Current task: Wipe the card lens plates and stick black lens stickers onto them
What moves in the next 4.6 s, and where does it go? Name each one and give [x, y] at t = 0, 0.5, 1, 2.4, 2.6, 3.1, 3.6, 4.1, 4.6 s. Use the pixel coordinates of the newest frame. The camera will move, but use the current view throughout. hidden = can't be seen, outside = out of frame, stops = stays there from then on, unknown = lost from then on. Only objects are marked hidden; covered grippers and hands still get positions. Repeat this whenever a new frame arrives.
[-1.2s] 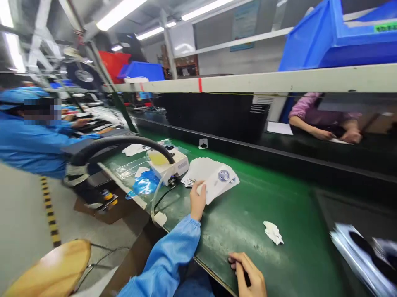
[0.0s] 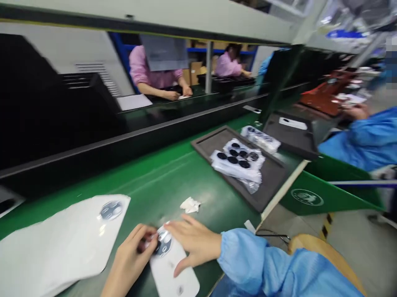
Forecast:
white phone back plate with round lens: [172, 266] [175, 264] [177, 262] [173, 268] [173, 268] [173, 268] [173, 268] [173, 268] [179, 257]
round blue protective film: [162, 243] [166, 241] [170, 239] [163, 240] [163, 241] [166, 257] [175, 196] [196, 187] [196, 187]
crumpled white wiping cloth: [190, 205] [190, 205] [190, 205] [190, 205] [190, 205] [190, 205] [192, 204] [214, 193] [210, 201]

